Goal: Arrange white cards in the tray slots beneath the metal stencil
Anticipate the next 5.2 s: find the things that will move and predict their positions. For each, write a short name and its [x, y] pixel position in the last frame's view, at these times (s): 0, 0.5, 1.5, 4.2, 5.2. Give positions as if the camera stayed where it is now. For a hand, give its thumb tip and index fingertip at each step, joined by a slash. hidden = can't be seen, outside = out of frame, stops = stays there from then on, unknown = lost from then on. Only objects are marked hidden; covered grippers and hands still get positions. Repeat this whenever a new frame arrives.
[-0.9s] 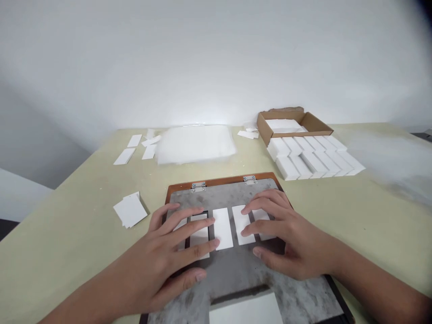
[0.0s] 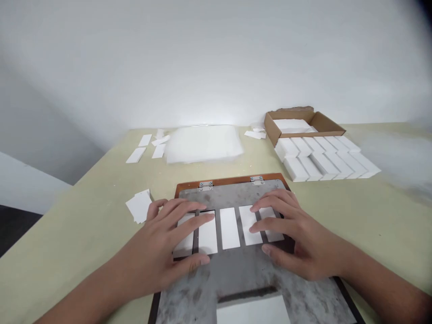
hinged metal stencil plate: [241, 256] [241, 256] [241, 256] [244, 262] [221, 139]
left hand: [202, 248]/[212, 220] [197, 242]/[212, 226] [169, 244]/[177, 237] outside [159, 283]/[177, 254]
right hand: [268, 246]/[256, 237] [269, 247]/[257, 237] [271, 245]/[257, 235] [297, 315]/outside [217, 106]/[227, 87]

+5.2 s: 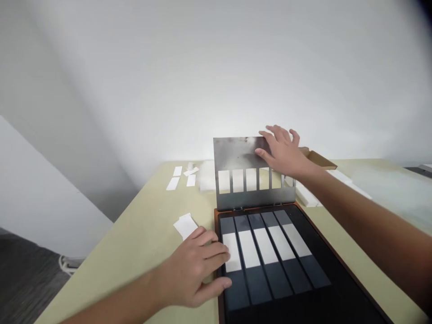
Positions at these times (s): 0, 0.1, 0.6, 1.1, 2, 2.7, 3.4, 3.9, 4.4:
clear plastic wrapping strip: [232, 256] [232, 256] [233, 255] [233, 253] [232, 248] [233, 249] [233, 249] [233, 250] [231, 246]
left hand: [229, 280]/[234, 260] [226, 278]/[234, 258] [228, 276]/[232, 257] [225, 319]/[243, 293] [224, 291]/[233, 261] [230, 311]/[240, 266] [225, 314]/[237, 278] [227, 298]/[241, 271] [227, 298]/[239, 262]
right hand: [256, 151]/[259, 139] [240, 194]/[239, 176] [230, 303]/[227, 246] [232, 258]/[230, 246] [230, 277]/[223, 226] [239, 246]/[223, 231] [232, 249]/[223, 234] [248, 248]/[224, 233] [232, 241]/[231, 218]

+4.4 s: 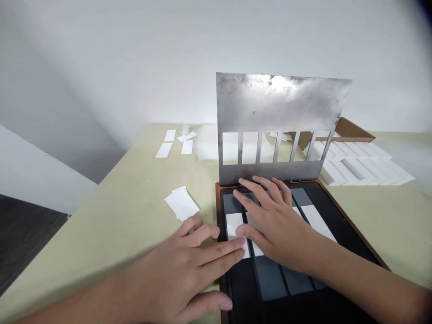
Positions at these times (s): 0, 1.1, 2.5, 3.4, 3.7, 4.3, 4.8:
clear plastic wrapping strip: [262, 249] [262, 249] [262, 249] [262, 249] [262, 249] [264, 234] [263, 230]
left hand: [231, 297]/[247, 252] [223, 274]/[245, 251] [227, 279]/[245, 251] [253, 267]/[251, 256] [254, 281]/[262, 248] [259, 269]/[262, 244] outside/[274, 273]
right hand: [237, 224]/[236, 195] [248, 230]/[240, 234] [242, 232]/[238, 237] [265, 235]/[261, 234] [267, 234]/[261, 234] [266, 281]/[255, 225] [262, 233]/[254, 224]

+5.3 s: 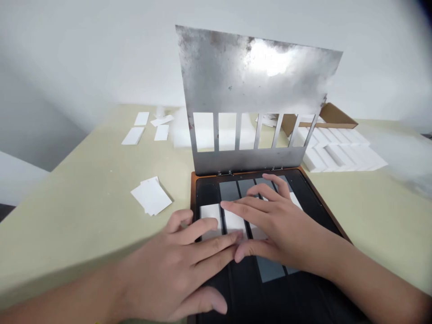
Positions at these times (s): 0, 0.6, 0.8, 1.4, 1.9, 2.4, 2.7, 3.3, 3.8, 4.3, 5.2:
left hand: [232, 303]/[237, 249] [226, 271]/[236, 238] [222, 264]/[232, 234] [229, 299]/[246, 247] [232, 287]/[244, 242] [231, 287]/[243, 240] [230, 289]/[242, 242] [222, 270]/[242, 239] [221, 271]/[243, 240] [222, 274]/[243, 241] [265, 253]/[238, 246]
right hand: [234, 258]/[225, 207] [236, 250]/[227, 209] [238, 232]/[227, 208] [238, 221]/[227, 209] [236, 217]/[232, 188] [240, 212]/[229, 202] [242, 215]/[232, 213] [243, 217]/[236, 219] [241, 218]/[234, 219] [240, 217]/[237, 222] [267, 220]/[262, 220]

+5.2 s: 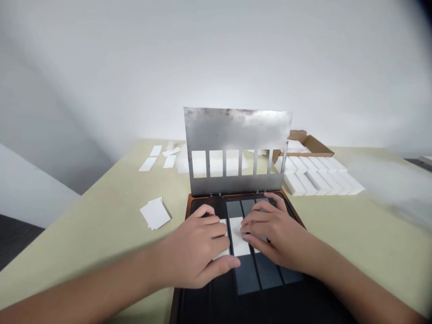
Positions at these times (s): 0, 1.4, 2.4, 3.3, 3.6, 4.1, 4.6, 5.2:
clear plastic wrapping strip: [240, 240] [240, 236] [241, 231] stops
left hand: [236, 259]/[220, 257] [231, 264]/[238, 255] [241, 300]/[246, 265] [229, 249]/[238, 237] [232, 267]/[239, 256] [235, 255]/[248, 243] [231, 247]/[241, 237] [236, 260]/[246, 244]
right hand: [246, 235]/[243, 236] [245, 252]/[239, 232] [243, 239]/[237, 229] [240, 253]/[236, 223] [240, 233]/[237, 223] [248, 227]/[236, 224] [238, 260]/[231, 216] [241, 230]/[231, 216]

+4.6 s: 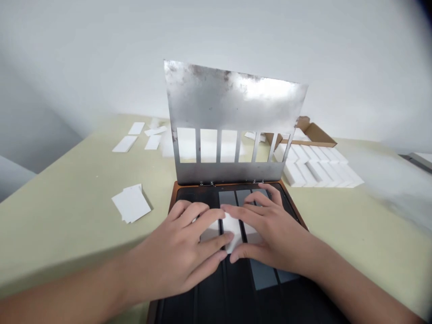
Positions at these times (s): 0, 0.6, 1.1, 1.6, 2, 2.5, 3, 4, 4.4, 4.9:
clear plastic wrapping strip: [255, 239] [255, 239] [255, 239] [255, 239] [255, 239] [255, 239] [255, 239] [263, 227] [263, 226] [263, 224]
left hand: [222, 250]/[234, 237] [228, 265]/[239, 246] [227, 267]/[239, 246] [223, 259]/[232, 246] [223, 259]/[233, 246] [222, 257]/[236, 245] [247, 239]/[231, 250] outside/[264, 287] [257, 286]/[257, 248] [256, 266]/[256, 236]
right hand: [229, 264]/[223, 213] [234, 230]/[224, 212] [235, 227]/[231, 219] [242, 226]/[232, 229] [240, 227]/[232, 229] [240, 240]/[250, 252] [269, 212]/[258, 212] [260, 256]/[254, 225] [258, 252]/[251, 220] [258, 244]/[249, 213]

